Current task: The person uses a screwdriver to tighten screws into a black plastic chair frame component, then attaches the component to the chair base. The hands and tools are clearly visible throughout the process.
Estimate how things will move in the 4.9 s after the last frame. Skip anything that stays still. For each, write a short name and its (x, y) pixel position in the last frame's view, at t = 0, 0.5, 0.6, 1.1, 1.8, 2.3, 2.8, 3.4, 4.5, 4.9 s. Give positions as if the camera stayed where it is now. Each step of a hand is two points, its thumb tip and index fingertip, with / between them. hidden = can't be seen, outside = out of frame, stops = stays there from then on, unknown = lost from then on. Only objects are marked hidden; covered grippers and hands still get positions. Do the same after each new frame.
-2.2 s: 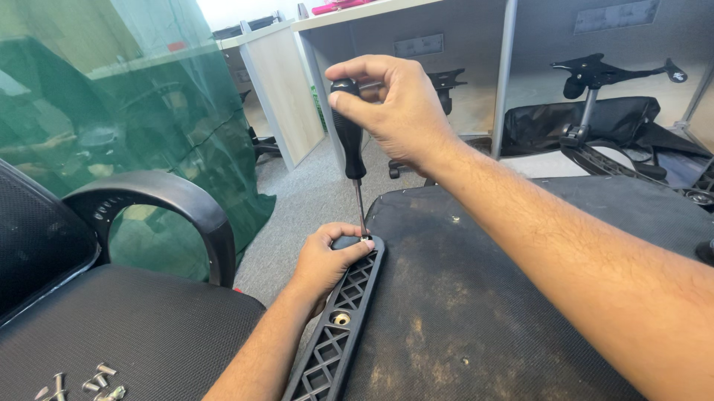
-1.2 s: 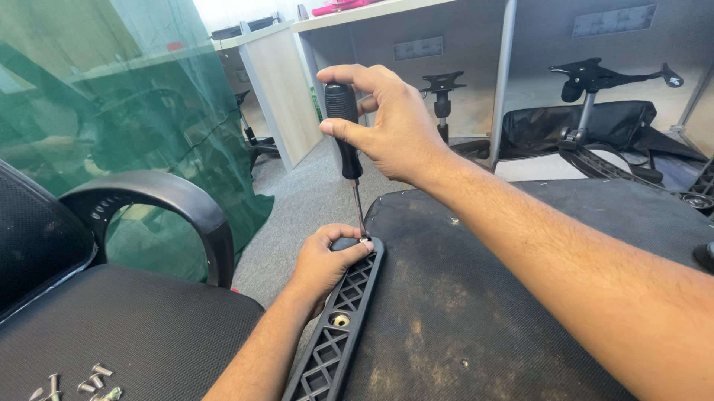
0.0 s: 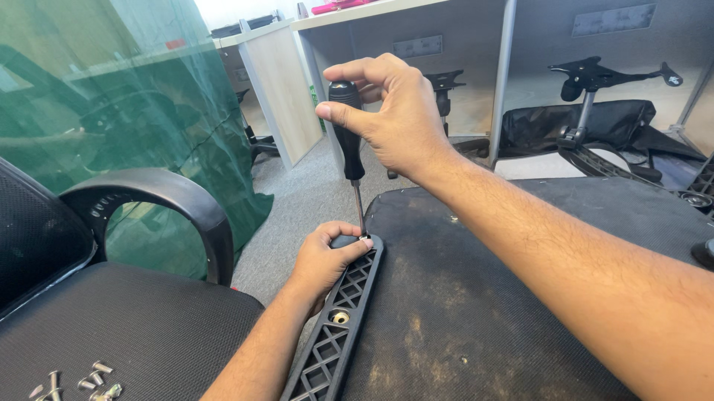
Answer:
black-handled screwdriver: (353, 162) (347, 164) (349, 164) (344, 162) (363, 152) (355, 157) (348, 161) (346, 161) (352, 159) (352, 159)
right hand: (319, 113)/(329, 80) (317, 115)/(317, 81) (321, 114)/(320, 79) (319, 112)/(313, 77) (333, 94)/(340, 63) (327, 104)/(341, 70) (315, 112)/(323, 80) (324, 106)/(318, 75) (333, 101)/(332, 76) (334, 90)/(329, 77)

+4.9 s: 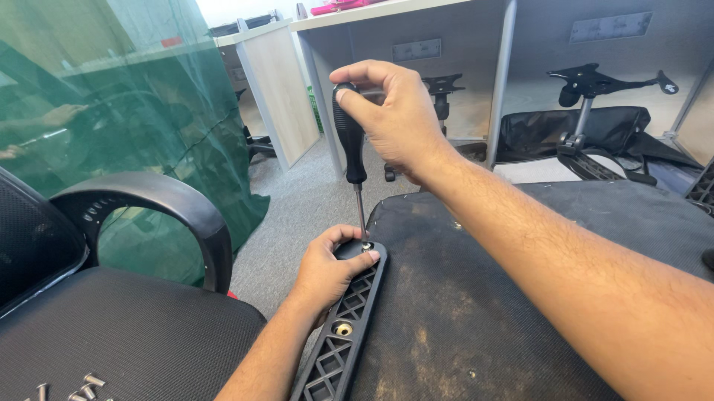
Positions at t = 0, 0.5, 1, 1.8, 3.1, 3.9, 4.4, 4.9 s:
black-handled screwdriver: (355, 166) (354, 167) (355, 166) (355, 166) (383, 163) (444, 256) stops
left hand: (377, 257)/(365, 240) (375, 256)/(367, 242) (375, 255)/(368, 242) (374, 256)/(368, 241) (373, 243)/(356, 245) (366, 242)/(361, 243) (382, 239)/(362, 244) (369, 241)/(367, 241)
right hand: (339, 95)/(333, 81) (333, 94)/(324, 79) (324, 105)/(328, 86) (339, 91)/(330, 80) (362, 98)/(363, 74) (377, 228)/(377, 217) (378, 236)/(374, 218) (378, 236)/(375, 219)

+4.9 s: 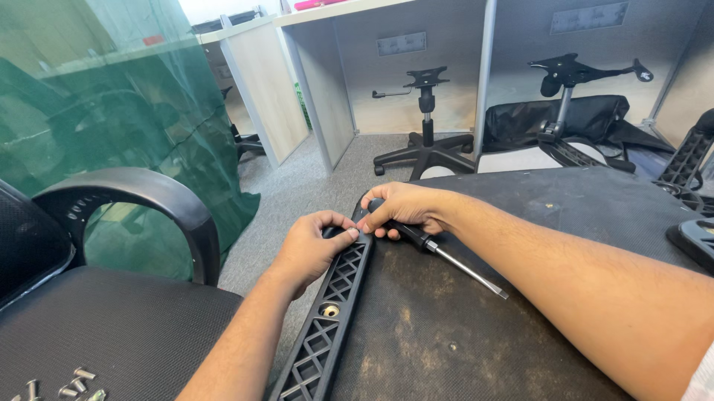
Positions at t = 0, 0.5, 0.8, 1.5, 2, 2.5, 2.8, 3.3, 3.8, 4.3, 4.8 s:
black-handled screwdriver: (431, 245) (429, 244) (427, 248) (414, 247) (411, 243) (402, 245) (401, 245) (401, 246) (403, 253) (447, 265) (445, 261)
black plastic loop armrest with lattice bar: (330, 311) (330, 311) (330, 311) (330, 311) (330, 311) (330, 311) (330, 311) (330, 311) (306, 310) (288, 304) (303, 249)
silver screw: (359, 231) (349, 226) (333, 218) (269, 253) (166, 303) (121, 360) (122, 364) (87, 383) stops
left hand: (356, 233)/(354, 233) (348, 216)/(342, 221) (335, 203)/(331, 210) (283, 259)/(279, 243) (182, 306)/(180, 277) (126, 360)/(129, 331) (124, 356)/(128, 330) (225, 301)/(228, 296) (319, 330)/(315, 288) (308, 307)/(313, 290) (331, 244)/(318, 212)
right hand: (365, 228)/(362, 211) (359, 230)/(360, 215) (353, 236)/(361, 220) (349, 230)/(353, 217) (349, 221)/(352, 211) (342, 226)/(345, 215) (341, 226)/(344, 214) (340, 227)/(342, 215) (338, 211)/(345, 210) (389, 217)/(392, 215) (381, 233)/(378, 173)

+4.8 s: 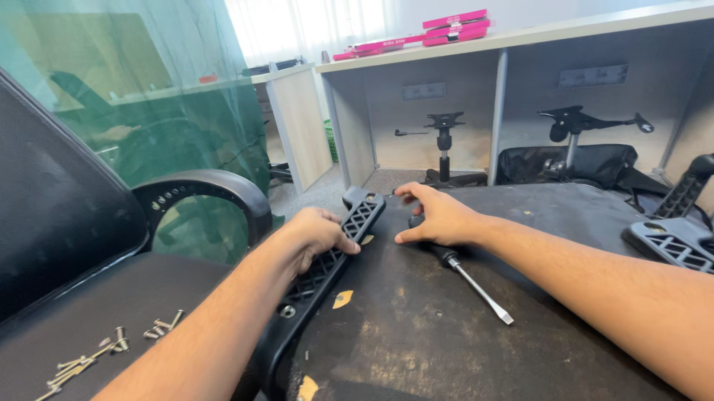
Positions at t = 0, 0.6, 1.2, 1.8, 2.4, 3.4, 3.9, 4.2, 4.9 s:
black-handled screwdriver: (453, 262) (453, 262) (453, 262) (443, 258) (436, 256) (487, 244) (493, 241) stops
black plastic loop armrest with lattice bar: (329, 254) (394, 222) (390, 228) (395, 205) (435, 148) outside outside outside outside
left hand: (355, 249)/(344, 223) (399, 240)/(409, 203) (454, 269)/(437, 257) (452, 272)/(452, 268) (445, 271)/(446, 267) (485, 258)/(482, 252) (489, 255)/(488, 249) stops
right hand: (398, 241)/(397, 193) (419, 238)/(421, 203) (429, 222)/(427, 208) (426, 218)/(429, 193) (459, 168)/(484, 157) (709, 213)/outside outside outside outside

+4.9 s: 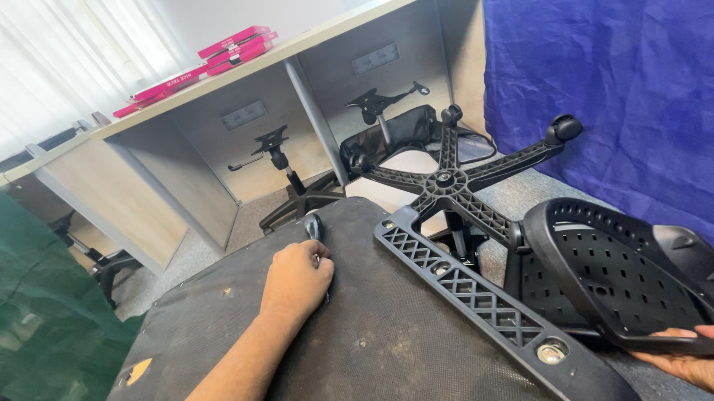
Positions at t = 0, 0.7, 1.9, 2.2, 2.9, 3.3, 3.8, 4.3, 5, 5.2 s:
black-handled screwdriver: (317, 252) (312, 255) (312, 257) (314, 252) (416, 200) (474, 160) (499, 144) (499, 153) (514, 157) (507, 158)
black plastic loop armrest with lattice bar: (625, 278) (605, 315) (658, 321) stops
black chair seat with attached armrest: (310, 340) (310, 340) (310, 340) (310, 340) (310, 340) (310, 340) (310, 340) (310, 340) (300, 294) (301, 296)
left hand: (323, 263)/(326, 255) (319, 266)/(321, 258) (317, 267)/(322, 258) (318, 260)/(322, 248) (419, 215)/(402, 207) (516, 230)/(503, 203) (529, 231)/(544, 231) (539, 245)/(537, 259) (551, 263)/(552, 258) (546, 260)/(543, 257)
right hand: (654, 324)/(651, 337) (639, 320)/(628, 337) (593, 288)/(607, 306) (601, 276)/(608, 273) (430, 140)/(420, 135) (464, 92)/(456, 25) (493, 84)/outside (513, 67)/outside (480, 110)/outside (475, 95)/outside

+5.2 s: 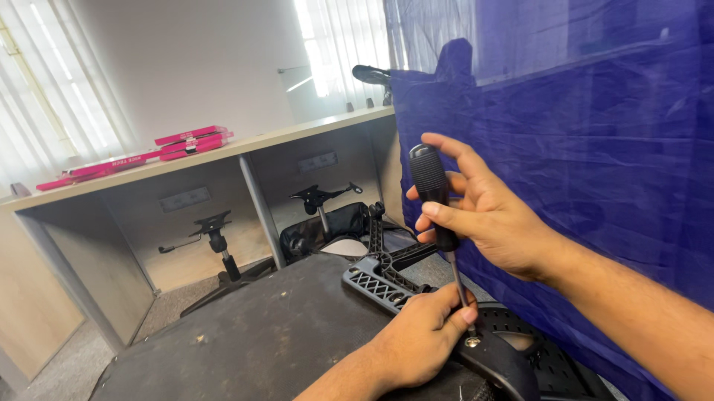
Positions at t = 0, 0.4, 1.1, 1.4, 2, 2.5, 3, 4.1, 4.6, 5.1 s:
black-handled screwdriver: (446, 241) (443, 227) (444, 223) (445, 224) (445, 221) (448, 223) (448, 224) (439, 222) stops
black chair seat with attached armrest: (284, 356) (308, 363) (298, 362) stops
left hand: (475, 310)/(473, 311) (459, 288)/(461, 284) (463, 287)/(463, 298) (464, 290)/(463, 302) (461, 287)/(466, 301) (462, 291)/(466, 305) (460, 290)/(462, 303) (437, 303)/(456, 288) stops
right hand: (428, 202)/(425, 140) (432, 179)/(428, 138) (436, 171)/(428, 134) (436, 172)/(429, 134) (428, 166)/(416, 130) (421, 148)/(423, 138) (429, 145)/(419, 140) (412, 149)/(411, 143) (410, 144)/(405, 140) (418, 139)/(409, 136)

